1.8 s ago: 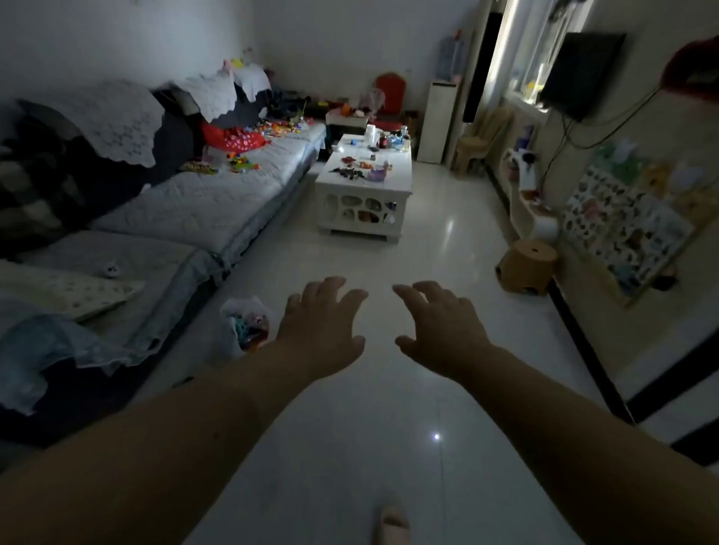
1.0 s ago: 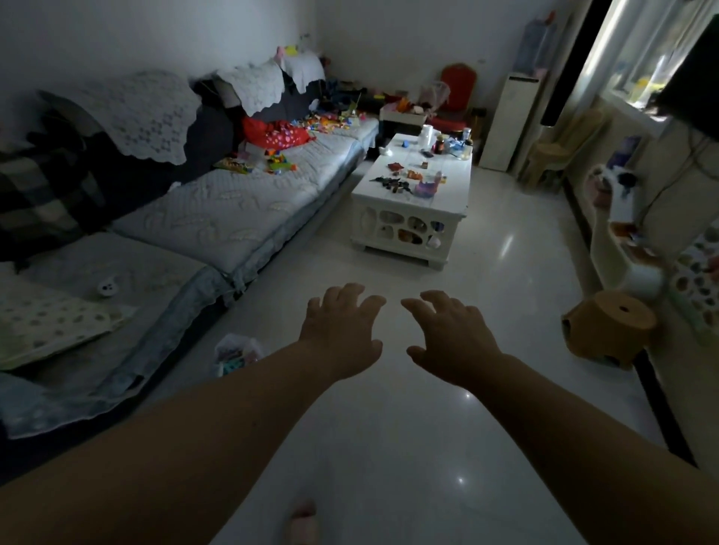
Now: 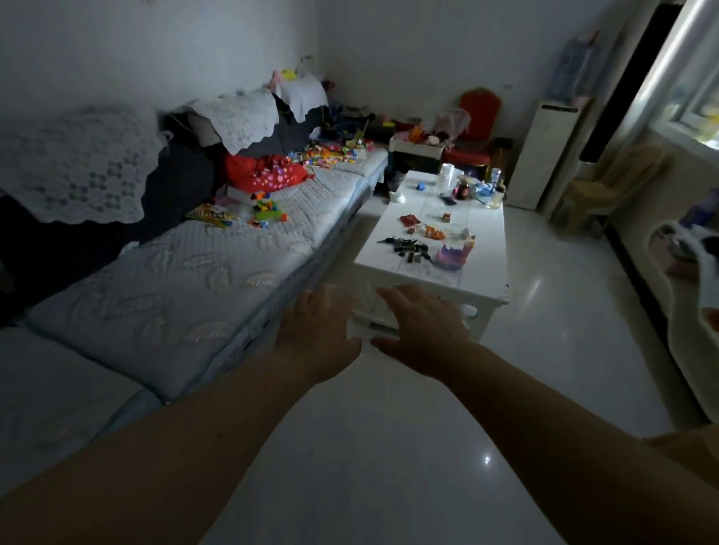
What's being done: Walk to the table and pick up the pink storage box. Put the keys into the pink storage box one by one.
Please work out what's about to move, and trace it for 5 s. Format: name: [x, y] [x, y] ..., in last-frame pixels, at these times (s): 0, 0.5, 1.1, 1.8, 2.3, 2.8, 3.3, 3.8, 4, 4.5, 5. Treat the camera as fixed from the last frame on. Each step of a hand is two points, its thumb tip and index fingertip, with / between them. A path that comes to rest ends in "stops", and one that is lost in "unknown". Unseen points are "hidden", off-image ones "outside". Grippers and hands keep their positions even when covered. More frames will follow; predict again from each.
left hand: [359, 336]/[354, 291] [348, 234]/[346, 208] [333, 177]/[336, 162] [399, 149]/[405, 141] [425, 155]/[438, 149] [416, 171]/[432, 167] [415, 175]/[432, 172] [419, 208]/[436, 205] [418, 224]/[433, 219] [382, 215]/[393, 205] [369, 220]/[381, 211]
right hand: [370, 338]/[379, 283] [361, 238]/[365, 203] [346, 188]/[353, 166] [400, 156]/[408, 142] [422, 160]/[437, 151] [414, 173]/[430, 167] [414, 178]/[433, 171] [415, 215]/[428, 214] [416, 230]/[429, 227] [381, 218]/[391, 208] [372, 221]/[382, 213]

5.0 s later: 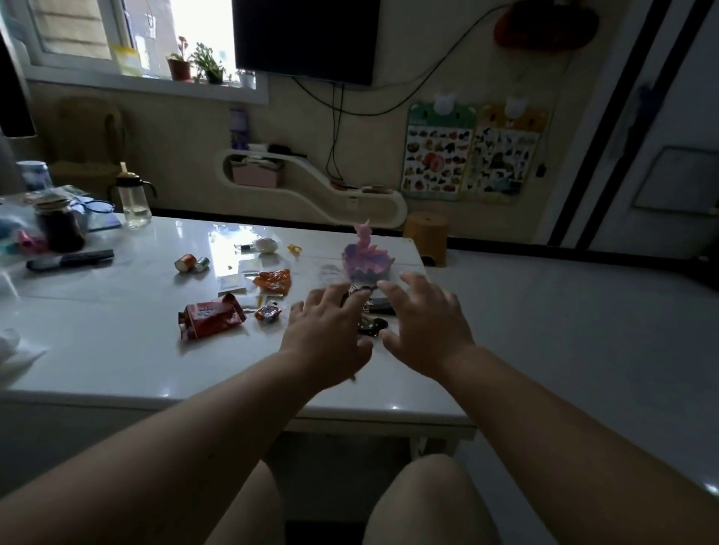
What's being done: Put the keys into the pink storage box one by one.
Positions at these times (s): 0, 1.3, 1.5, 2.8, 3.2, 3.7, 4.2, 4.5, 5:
pink fox-shaped storage box: [366, 260] [366, 260] [364, 256] [318, 311] [283, 334] [277, 326] [293, 315] stops
black key with large ring: [337, 349] [337, 349] [337, 349] [337, 349] [337, 349] [337, 349] [337, 349] [337, 349] [326, 359]
left hand: [373, 337]/[368, 281] [337, 317]/[325, 291] [334, 315]/[322, 291] [309, 285]/[293, 267] [248, 336]/[264, 304] [241, 325]/[261, 299] [264, 308]/[284, 286] [277, 304]/[275, 284] [287, 346]/[286, 343]
right hand: [379, 328]/[382, 278] [350, 276]/[361, 258] [362, 276]/[361, 266] [327, 342]/[319, 342] [283, 369]/[279, 367] [276, 371]/[274, 364] [289, 353]/[281, 337] [315, 325]/[318, 309] [322, 341]/[337, 343]

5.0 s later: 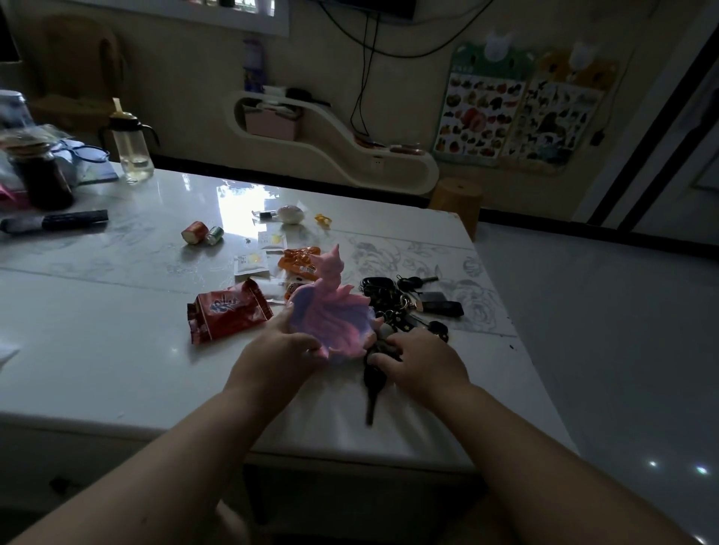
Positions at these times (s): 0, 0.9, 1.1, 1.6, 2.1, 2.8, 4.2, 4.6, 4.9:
pink fox-shaped storage box: [333, 315] [364, 334] [353, 332] [349, 339] [357, 328] [357, 330] [355, 336] [353, 339] [347, 345]
black key with large ring: [375, 379] [386, 293] [358, 319] [327, 321] [319, 325] stops
keys with star-patterned strap: [427, 326] [427, 326] [427, 326] [427, 326] [419, 331] [428, 344] [360, 291] [346, 313] [339, 312]
left hand: [327, 362]/[326, 355] [352, 375]/[352, 370] [340, 372]/[339, 364] [334, 375]/[328, 340] [331, 378]/[348, 362] [340, 369]/[359, 359] [343, 365]/[314, 313] stops
right hand: [371, 355]/[386, 354] [397, 258]/[402, 269] [365, 287]/[371, 300] [338, 285]/[343, 301] [412, 350]/[417, 323] [444, 366]/[440, 362] [385, 241]/[392, 243] [355, 292]/[359, 296] [328, 313]/[335, 295]

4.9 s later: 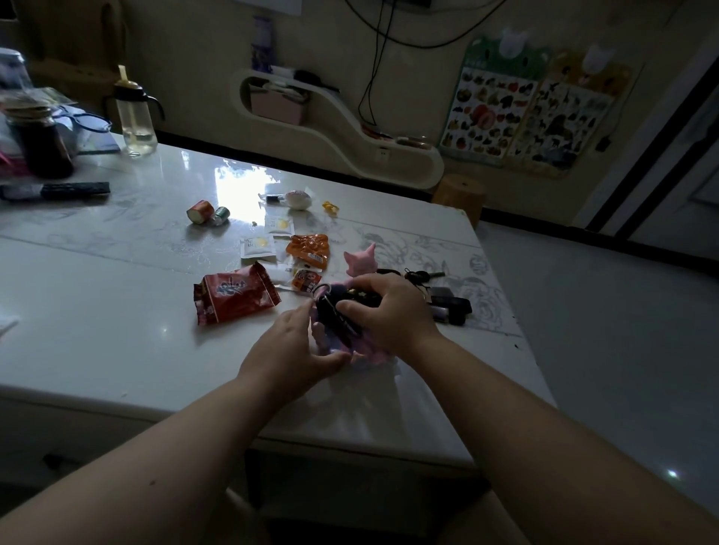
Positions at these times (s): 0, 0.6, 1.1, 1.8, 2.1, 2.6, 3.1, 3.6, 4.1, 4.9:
pink fox-shaped storage box: [357, 335] [369, 322] [368, 320] [368, 324] [368, 324] [365, 327] [366, 328] [361, 326] [364, 326] [366, 323]
keys with star-patterned strap: [357, 301] [348, 327] stops
keys with black leather strap and gold ring: [449, 305] [441, 302] [437, 301] [455, 280] [443, 274] [391, 301] [361, 295] [363, 307] stops
single round-headed black key: hidden hidden hidden [450, 341] [450, 341] [450, 341] [450, 341] [450, 341] [450, 341] [472, 332]
right hand: [340, 301]/[347, 284] [420, 293]/[422, 281] [452, 313]/[449, 308] [490, 213]/[502, 211] [491, 193]/[506, 193] [406, 251]/[417, 251] [383, 238]/[395, 237] [381, 314]/[391, 306] [460, 321]/[439, 302] [471, 350]/[467, 345]

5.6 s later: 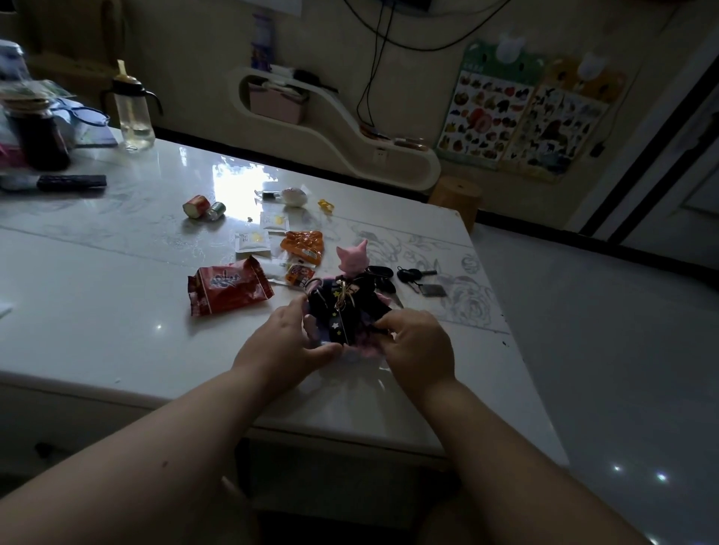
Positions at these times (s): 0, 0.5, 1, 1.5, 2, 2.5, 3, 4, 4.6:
black keys with grey tag: [412, 276] [412, 276] [398, 272] [426, 280] [384, 282] [377, 301] [369, 291] [374, 323] [373, 325]
right hand: [374, 333]/[372, 327] [437, 279]/[433, 278] [403, 275]/[404, 279] [430, 252]/[430, 258] [393, 253]/[393, 257] [381, 275]/[381, 279] [352, 275]/[352, 271] [380, 314]/[386, 318] [382, 317]/[389, 302]

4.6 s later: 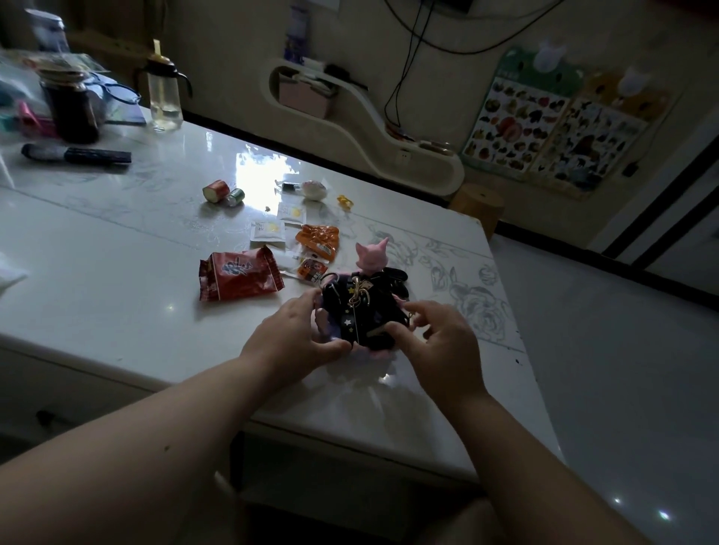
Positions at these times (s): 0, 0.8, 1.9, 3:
pink fox-shaped storage box: [365, 312] [366, 311] [366, 314] [383, 319]
keys with black remote fob: [394, 279] [391, 275] [367, 272] [378, 297]
left hand: [350, 344]/[331, 294] [352, 343]/[334, 292] [350, 344]/[332, 295] [365, 343]/[340, 283]
right hand: [393, 321]/[401, 307] [391, 288]/[388, 282] [386, 215]/[382, 225] [408, 285]/[411, 287]

